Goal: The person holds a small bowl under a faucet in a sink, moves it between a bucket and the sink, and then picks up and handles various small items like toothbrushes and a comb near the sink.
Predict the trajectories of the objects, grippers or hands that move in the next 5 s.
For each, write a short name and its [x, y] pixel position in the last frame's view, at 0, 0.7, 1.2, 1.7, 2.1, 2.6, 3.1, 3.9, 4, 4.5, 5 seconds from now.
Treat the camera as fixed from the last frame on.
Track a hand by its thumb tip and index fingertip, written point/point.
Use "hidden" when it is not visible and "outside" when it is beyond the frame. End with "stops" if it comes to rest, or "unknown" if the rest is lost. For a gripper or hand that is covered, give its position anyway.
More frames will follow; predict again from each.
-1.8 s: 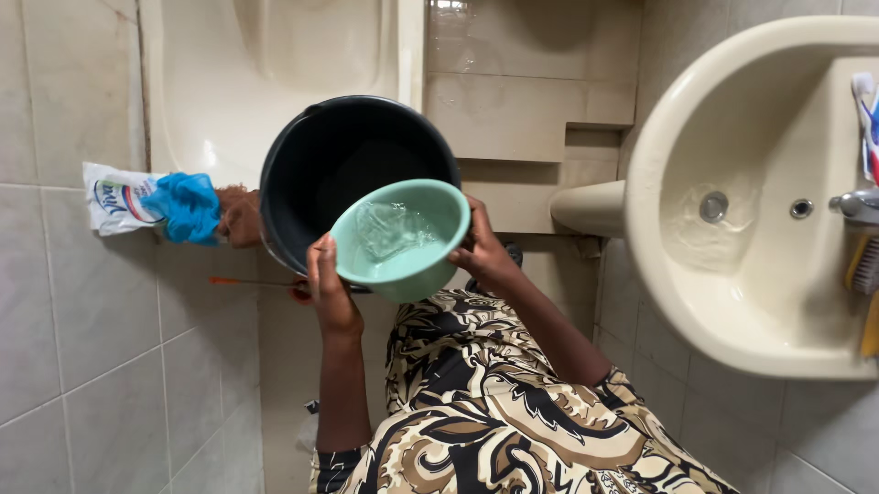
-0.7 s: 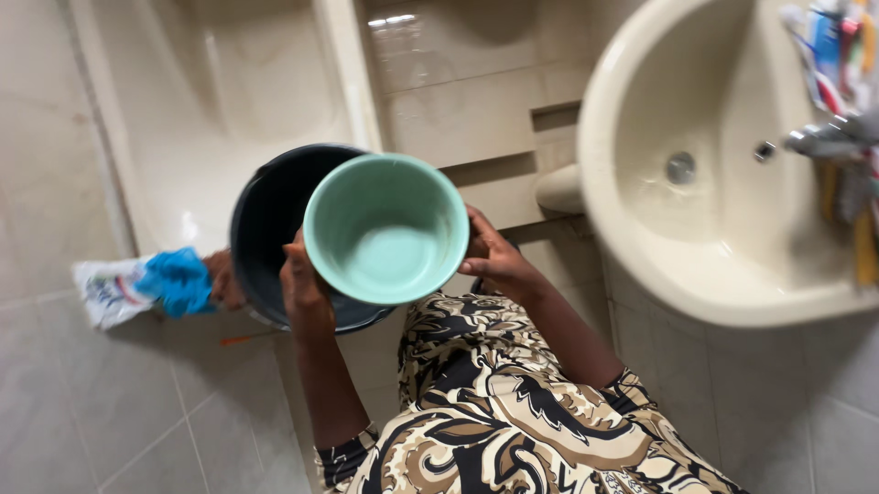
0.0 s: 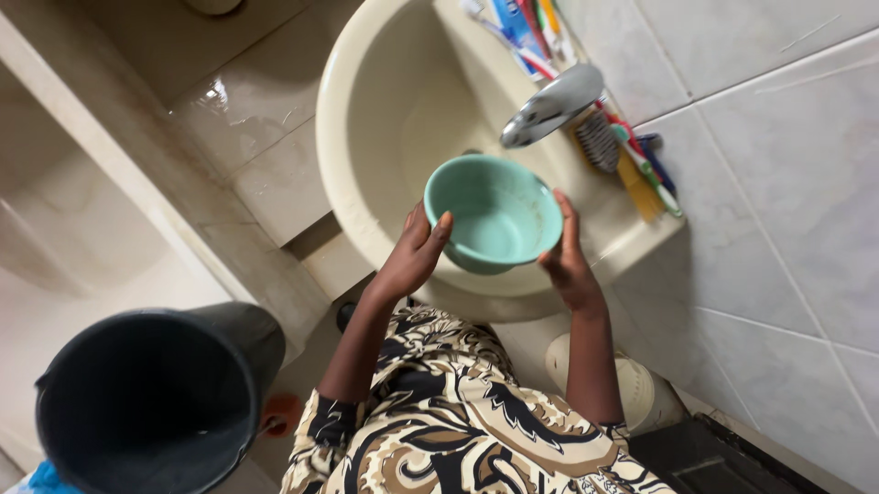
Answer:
small mint green plastic bowl: [493, 214] [468, 207] [452, 160] [327, 257] [178, 387] [135, 449] [129, 425] [395, 229] [438, 221] [516, 214] [499, 183]
left hand: [446, 214]/[443, 192] [416, 188]/[428, 196] [398, 182]/[390, 150] [281, 320]/[246, 272] [147, 464]/[138, 441] outside/[65, 485] outside/[45, 485] [326, 241]/[333, 207] [389, 216]/[387, 188] [475, 177]/[467, 190] [457, 167]/[461, 147]
right hand: [548, 256]/[558, 192] [492, 198]/[512, 181] [476, 230]/[504, 180] [386, 319]/[396, 242] [268, 392]/[222, 340] [169, 405]/[202, 375] [185, 362]/[217, 355] [443, 243]/[462, 201] [483, 225]/[494, 199] [547, 202]/[563, 209] [509, 234]/[533, 215]

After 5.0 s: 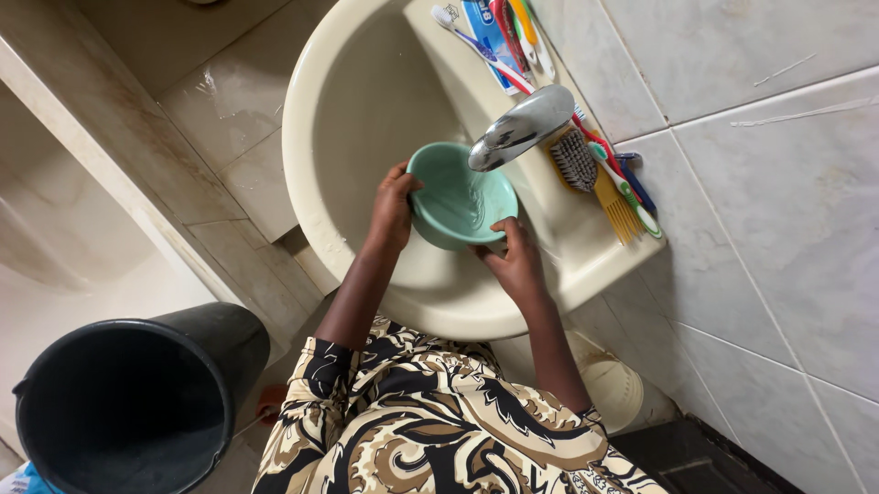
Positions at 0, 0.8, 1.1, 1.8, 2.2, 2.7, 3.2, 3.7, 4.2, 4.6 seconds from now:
small mint green plastic bowl: [460, 196] [323, 264] [212, 345] [113, 460] [108, 422] [222, 312] [466, 229] [481, 219] [453, 198] [340, 256]
left hand: [416, 181]/[421, 160] [254, 298]/[259, 269] [148, 403]/[164, 372] outside outside/[25, 488] [148, 398]/[140, 333] [442, 199]/[423, 180] [450, 184]/[452, 170] [390, 207]/[396, 176] [272, 293]/[272, 263]
right hand: [471, 249]/[495, 228] [378, 316]/[370, 266] [272, 374]/[250, 323] [162, 389]/[184, 378] [182, 360]/[200, 367] [307, 336]/[315, 273] [504, 254]/[498, 259] [502, 254]/[506, 248] [479, 266]/[486, 243] [400, 314]/[393, 271]

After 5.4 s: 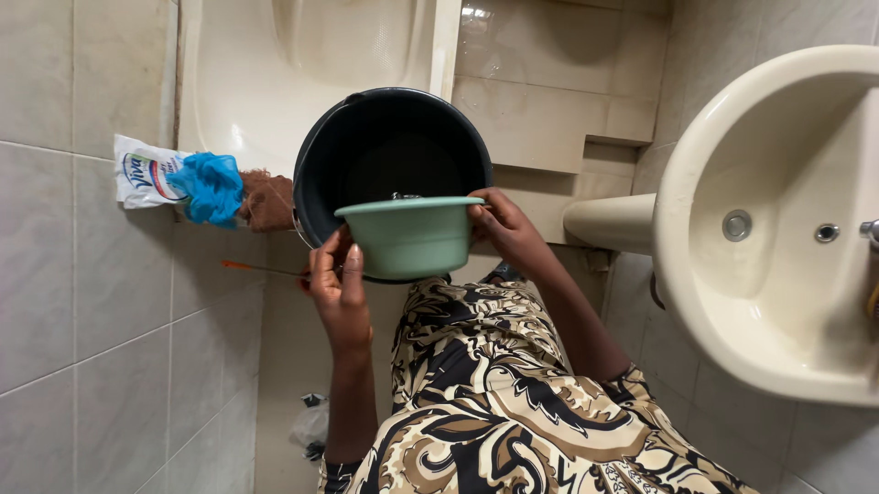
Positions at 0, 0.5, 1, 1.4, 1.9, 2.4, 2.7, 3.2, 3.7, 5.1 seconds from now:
small mint green plastic bowl: [409, 236] [416, 229] [676, 212] [765, 279] [725, 276] [760, 236] [742, 239] [503, 221] [384, 244] [763, 311]
left hand: [353, 250]/[347, 230] [350, 242]/[357, 224] [605, 221]/[608, 177] [737, 249]/[709, 230] [695, 218]/[676, 235] [709, 199]/[706, 196] [660, 216]/[666, 199] [384, 246]/[425, 214] [298, 258]/[324, 238] [761, 275]/[729, 258]
right hand: [474, 207]/[462, 204] [494, 223]/[475, 213] [646, 294]/[712, 246] [778, 315]/[814, 302] [761, 287]/[785, 288] [728, 303]/[765, 292] [706, 316]/[755, 299] [534, 290]/[562, 249] [452, 218]/[443, 225] [799, 345]/[792, 326]

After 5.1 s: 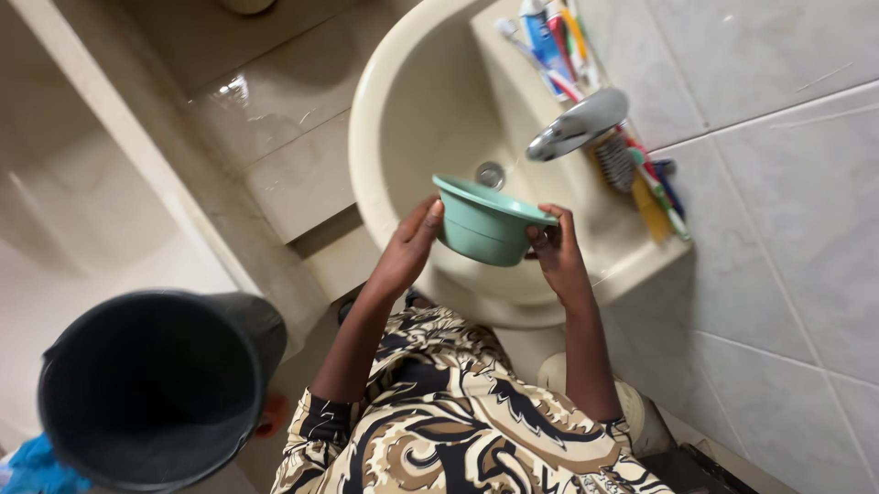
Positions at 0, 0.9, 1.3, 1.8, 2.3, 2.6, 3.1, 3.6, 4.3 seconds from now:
small mint green plastic bowl: [489, 221] [475, 148] [421, 176] [215, 323] [134, 407] [122, 383] [216, 305] [511, 234] [509, 180]
left hand: [434, 209]/[440, 197] [430, 144]/[427, 143] [346, 219]/[352, 183] [110, 423]/[156, 353] outside/[74, 445] outside/[39, 447] [105, 385]/[137, 328] [460, 221]/[462, 217] [466, 165]/[472, 161]
right hand: [532, 228]/[538, 207] [495, 208]/[514, 181] [461, 245]/[486, 204] [295, 351]/[286, 300] [182, 349]/[202, 332] [203, 314]/[216, 327] [302, 308]/[303, 241] [560, 234]/[573, 202] [538, 205]/[560, 178]

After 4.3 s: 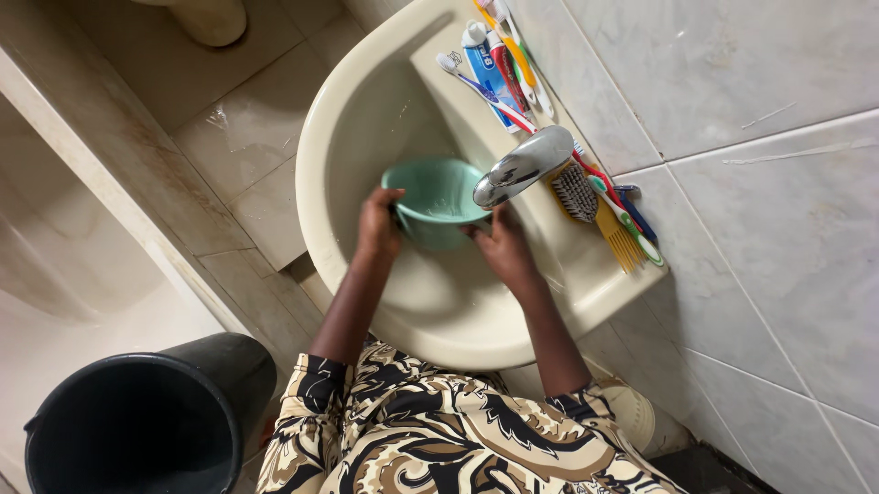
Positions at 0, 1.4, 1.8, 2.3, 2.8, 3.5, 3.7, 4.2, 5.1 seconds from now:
small mint green plastic bowl: [438, 202] [95, 472] [118, 479] [92, 471] [329, 287] [436, 200] [431, 182] [361, 226] [129, 481]
left hand: [395, 189]/[404, 183] outside/[68, 489] outside outside [249, 331]/[262, 276] [373, 171]/[405, 164] [357, 156]/[390, 148] [256, 255]/[292, 211] outside
right hand: [465, 227]/[484, 196] [123, 459]/[129, 375] [156, 415]/[190, 393] [155, 429]/[168, 364] [392, 302]/[399, 257] [463, 217]/[476, 198] [456, 231]/[460, 216] [411, 289]/[418, 261] [147, 434]/[158, 414]

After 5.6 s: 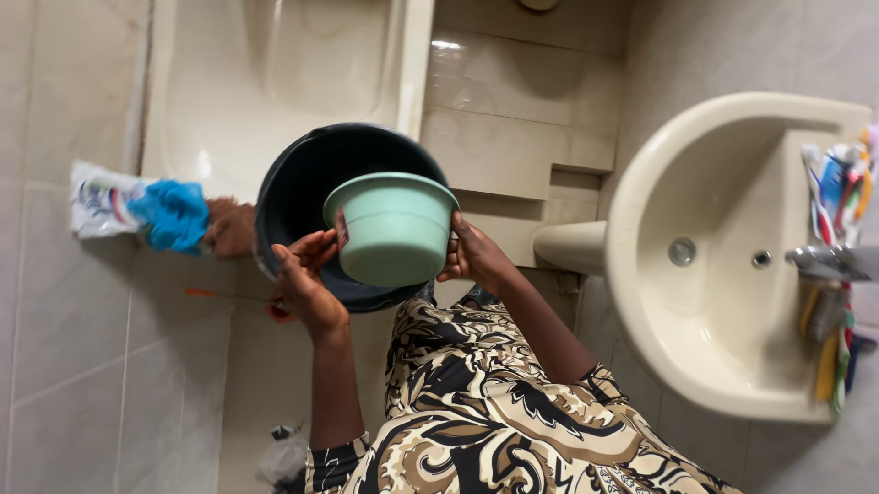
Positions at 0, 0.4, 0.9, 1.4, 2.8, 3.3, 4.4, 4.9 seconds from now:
small mint green plastic bowl: [393, 229] [551, 207] [712, 305] [719, 257] [409, 260] [375, 244] [723, 307] [746, 249]
left hand: [274, 252]/[317, 235] [463, 205]/[478, 182] [721, 317]/[692, 260] [693, 269]/[713, 210] [342, 277]/[340, 251] [321, 261]/[320, 243] [746, 325]/[705, 264] [715, 282]/[740, 217]
right hand: [459, 212]/[435, 225] [609, 270]/[607, 219] [755, 330]/[727, 332] [722, 294]/[728, 289] [472, 249]/[462, 229] [443, 227]/[419, 241] [758, 328]/[748, 320] [721, 301]/[732, 290]

